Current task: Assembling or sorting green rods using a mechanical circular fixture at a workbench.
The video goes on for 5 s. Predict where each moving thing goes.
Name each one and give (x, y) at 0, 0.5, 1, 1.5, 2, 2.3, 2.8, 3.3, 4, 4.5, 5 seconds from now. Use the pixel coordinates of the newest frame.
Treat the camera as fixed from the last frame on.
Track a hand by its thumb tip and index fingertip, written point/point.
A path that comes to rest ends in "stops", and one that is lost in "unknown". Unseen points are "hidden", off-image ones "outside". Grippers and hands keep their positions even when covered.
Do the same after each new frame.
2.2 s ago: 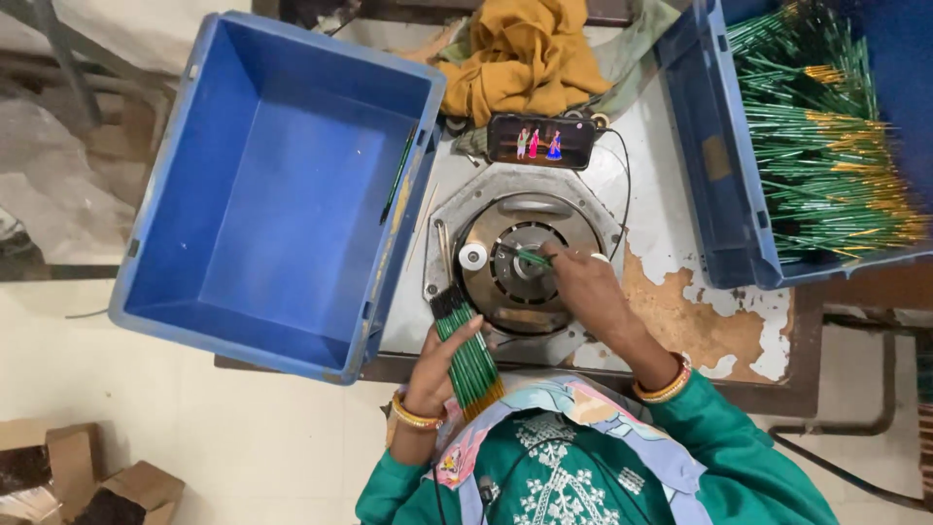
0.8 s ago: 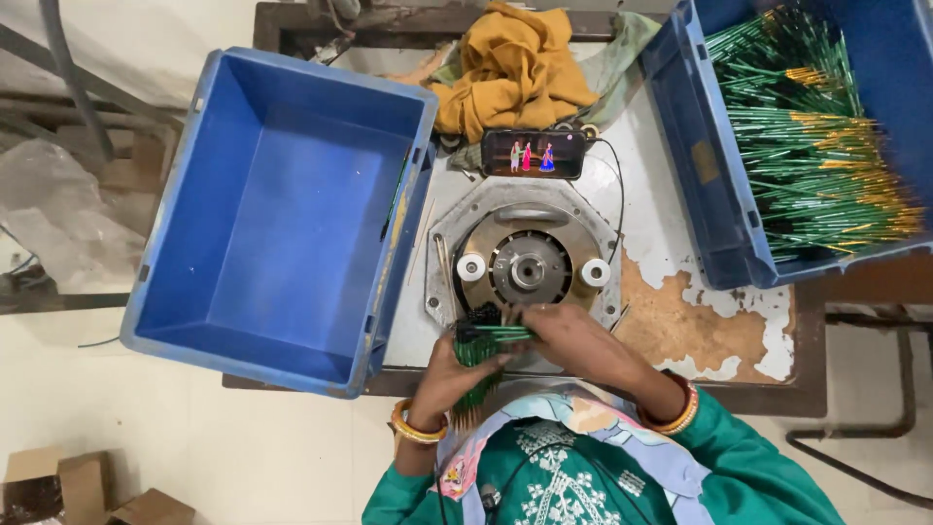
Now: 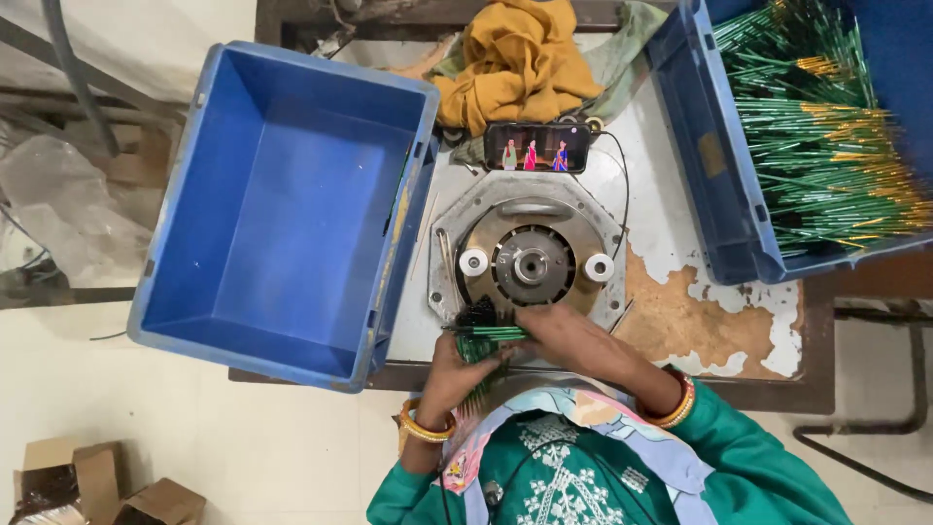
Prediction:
small bunch of green rods: (500, 332) (524, 273) (544, 281) (536, 292) (538, 292) (536, 297) (547, 285) stops
left hand: (501, 352)/(487, 323) (477, 345)/(478, 338) (493, 341)/(489, 324) (497, 345)/(494, 330) (496, 344)/(493, 323) (498, 349)/(495, 328) (502, 345)/(497, 323) (502, 345)/(496, 322) (509, 349)/(504, 325) stops
right hand: (515, 344)/(523, 329) (552, 276)/(540, 255) (541, 295)/(540, 276) (526, 311)/(526, 303) (529, 310)/(525, 303) (531, 316)/(526, 306) (537, 305)/(536, 305) (538, 313)/(534, 311) (541, 309)/(533, 303) (534, 307)/(532, 300) (531, 305)/(531, 302)

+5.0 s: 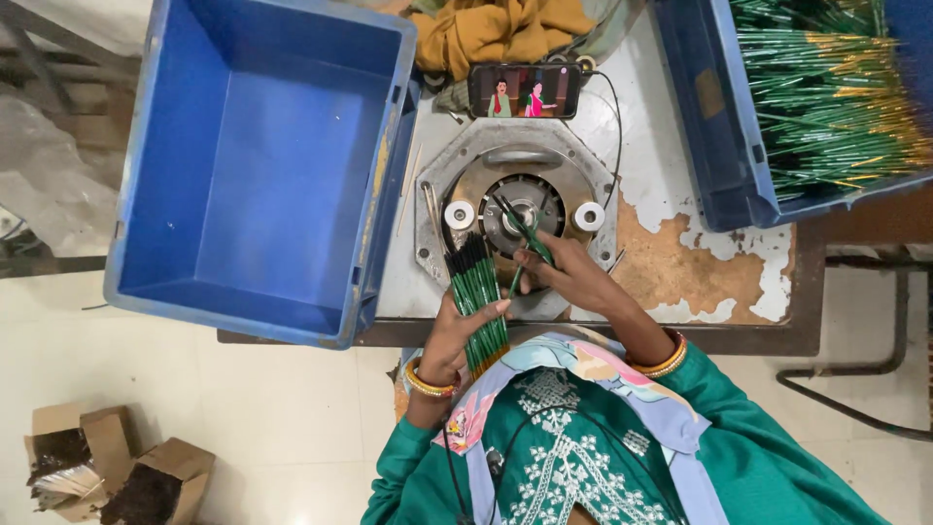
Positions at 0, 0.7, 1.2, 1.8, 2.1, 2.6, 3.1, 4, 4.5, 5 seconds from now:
large bundle of green rods with black and yellow ends: (477, 299) (477, 302) (459, 299) (468, 310) (472, 314) (438, 313) (446, 320) (459, 318) (448, 324) (464, 325)
small bunch of green rods: (532, 241) (558, 231) (568, 218) (550, 293) (549, 281) (540, 238) (575, 253) (526, 272) (515, 242) (515, 291)
left hand: (502, 306)/(496, 283) (503, 309)/(491, 288) (484, 294)/(477, 280) (486, 307)/(479, 284) (501, 326)/(499, 289) (453, 303)/(448, 291) (472, 319)/(463, 306) (482, 322)/(474, 302) (454, 307)/(454, 292) (494, 327)/(491, 311)
right hand: (521, 259)/(520, 256) (536, 251)/(535, 259) (553, 233)/(546, 246) (522, 312)/(518, 316) (546, 291)/(535, 275) (548, 239)/(544, 223) (531, 266)/(517, 244) (518, 281)/(507, 258) (538, 245)/(527, 220) (525, 306)/(517, 281)

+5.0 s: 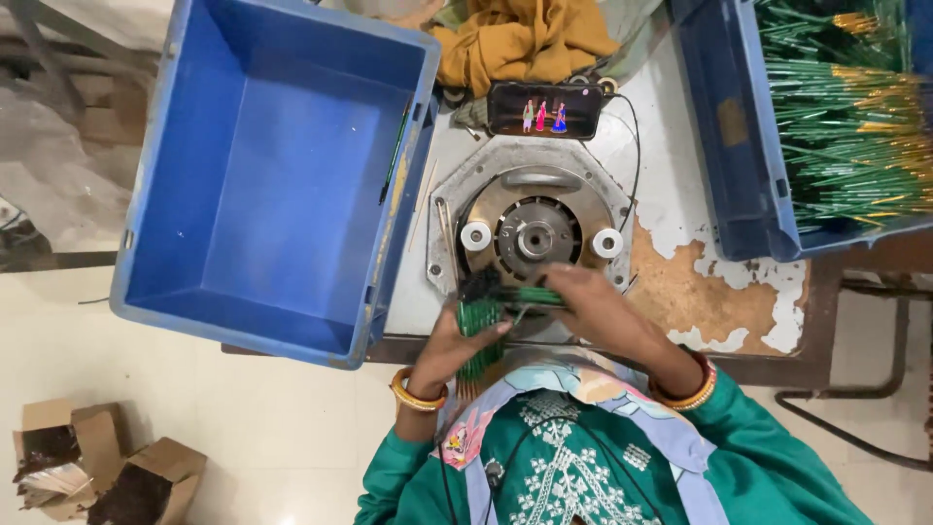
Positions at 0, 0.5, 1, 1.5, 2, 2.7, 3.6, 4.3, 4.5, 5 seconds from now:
large bundle of green rods with black and yellow ends: (478, 328) (458, 326) (469, 322) stops
small bunch of green rods: (534, 296) (529, 244) (542, 244) (525, 281) (531, 240) (536, 237) (535, 244) (537, 241) (529, 242) (556, 284)
left hand: (509, 332)/(506, 315) (476, 319)/(474, 306) (485, 304)/(483, 296) (499, 322)/(494, 310) (472, 305)/(475, 298) (482, 305)/(482, 293) (466, 302)/(467, 292) (480, 300)/(481, 296) (473, 313)/(472, 302) (499, 326)/(496, 314)
right hand: (543, 312)/(537, 287) (548, 250)/(536, 227) (577, 256)/(567, 230) (530, 289)/(520, 255) (555, 252)/(545, 224) (571, 242)/(555, 219) (562, 250)/(551, 230) (566, 248)/(556, 226) (555, 250)/(544, 225) (541, 301)/(545, 276)

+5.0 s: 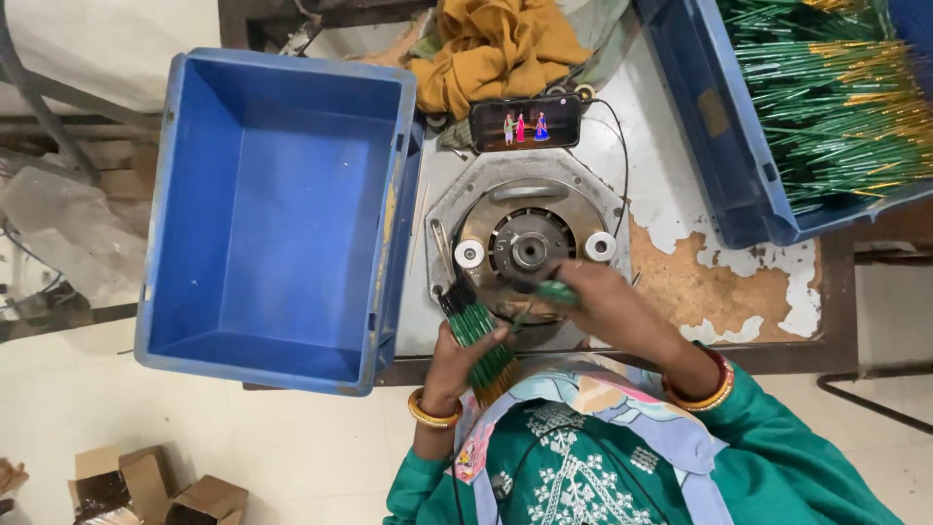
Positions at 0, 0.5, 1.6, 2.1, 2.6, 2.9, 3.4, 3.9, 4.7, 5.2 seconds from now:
small bunch of green rods: (554, 292) (523, 260) (511, 309) (526, 253) (565, 262) (529, 255) (553, 286) (523, 254) (521, 259) (560, 285)
left hand: (508, 338)/(504, 326) (488, 336)/(484, 327) (509, 334)/(501, 309) (488, 329)/(485, 316) (495, 324)/(491, 307) (483, 329)/(483, 315) (503, 333)/(501, 314) (487, 330)/(489, 325) (486, 331)/(483, 314) (506, 326)/(507, 313)
right hand: (541, 310)/(543, 286) (551, 263)/(529, 238) (520, 316)/(517, 290) (552, 259)/(538, 240) (540, 287)/(547, 264) (555, 261)/(541, 240) (541, 306)/(540, 286) (545, 265)/(530, 243) (548, 265)/(530, 241) (548, 306)/(544, 274)

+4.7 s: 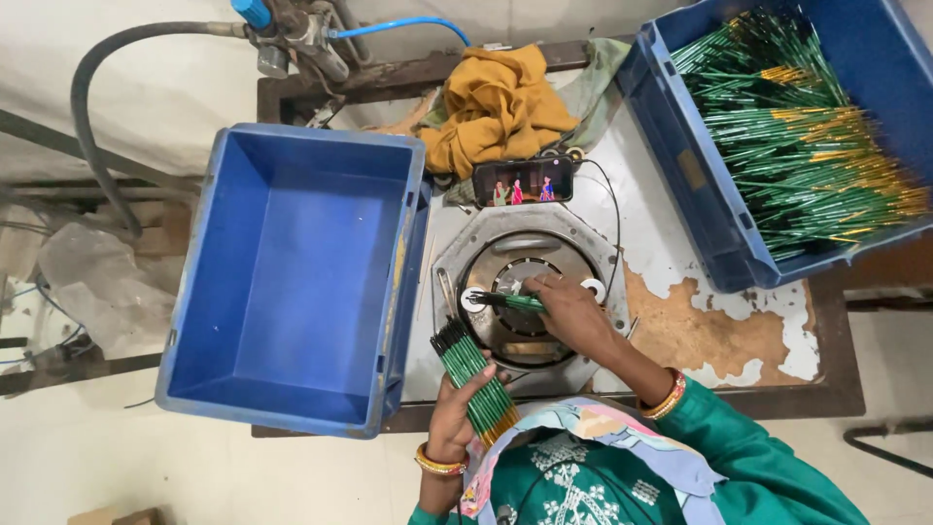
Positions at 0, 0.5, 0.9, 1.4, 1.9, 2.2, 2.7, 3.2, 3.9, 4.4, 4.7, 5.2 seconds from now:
large bundle of green rods with black and yellow ends: (474, 381) (483, 366) (478, 376) (475, 369) (480, 373) (479, 375) (474, 368) (485, 380) (477, 379) (483, 374) (494, 369) (476, 370)
small bunch of green rods: (522, 302) (557, 322) (523, 300) (561, 308) (529, 302) (544, 330) (525, 294) (530, 306) (624, 245) hidden hidden hidden
left hand: (491, 372)/(488, 357) (509, 366)/(511, 354) (488, 369)/(490, 359) (494, 366)/(488, 353) (496, 370)/(490, 355) (505, 373)/(501, 359) (492, 366)/(490, 358) (499, 367)/(499, 359) (495, 380)/(485, 352) (496, 363)/(491, 352) (513, 363)/(510, 347) (495, 360)/(491, 351)
right hand: (547, 308)/(530, 285) (547, 343)/(542, 312) (549, 303)/(532, 280) (543, 329)/(534, 306) (539, 317)/(527, 295) (541, 345)/(535, 324) (543, 307)/(528, 283) (553, 311)/(540, 285) (640, 242)/(628, 230) (761, 194)/(747, 176) (758, 195)/(754, 179) (593, 260)/(595, 258)

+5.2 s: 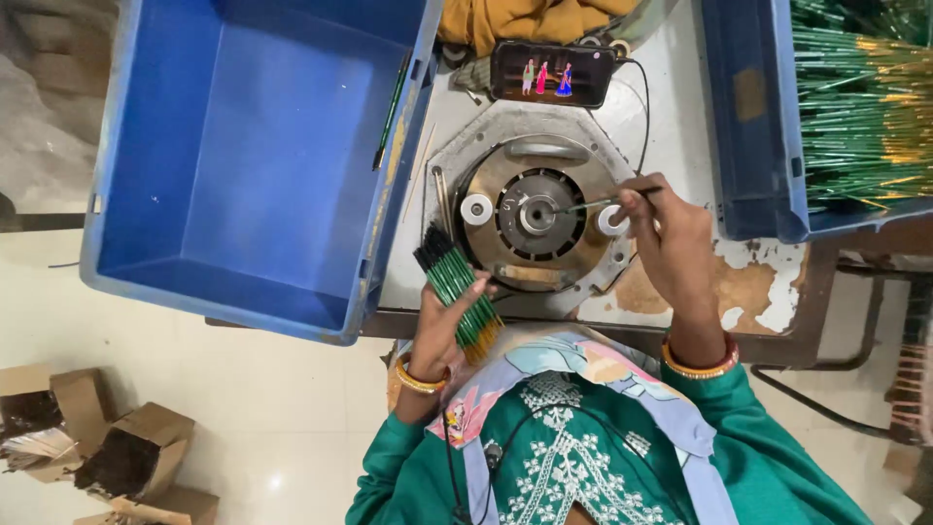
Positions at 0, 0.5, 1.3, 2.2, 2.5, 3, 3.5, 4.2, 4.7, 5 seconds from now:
large bundle of green rods with black and yellow ends: (456, 292) (462, 298) (466, 295) (462, 302) (475, 297) (466, 291) (460, 276) (476, 300) (463, 298) (475, 301)
small bunch of green rods: (605, 201) (556, 215) (534, 204) (531, 216) (507, 272) (531, 212) (576, 221) (510, 282) (529, 219) (510, 281)
left hand: (480, 285)/(476, 274) (481, 292)/(480, 279) (480, 289)/(480, 273) (484, 290)/(480, 280) (499, 298)/(495, 283) (477, 284)/(474, 274) (484, 278)/(478, 265) (502, 305)/(500, 289) (482, 292)/(482, 278) (499, 303)/(496, 283)
right hand: (623, 192)/(624, 189) (543, 224)/(536, 216) (545, 216)/(546, 198) (555, 223)/(543, 204) (524, 286)/(530, 270) (554, 217)/(541, 198) (583, 239)/(578, 211) (537, 292)/(530, 275) (557, 225)/(545, 197) (533, 293)/(522, 269)

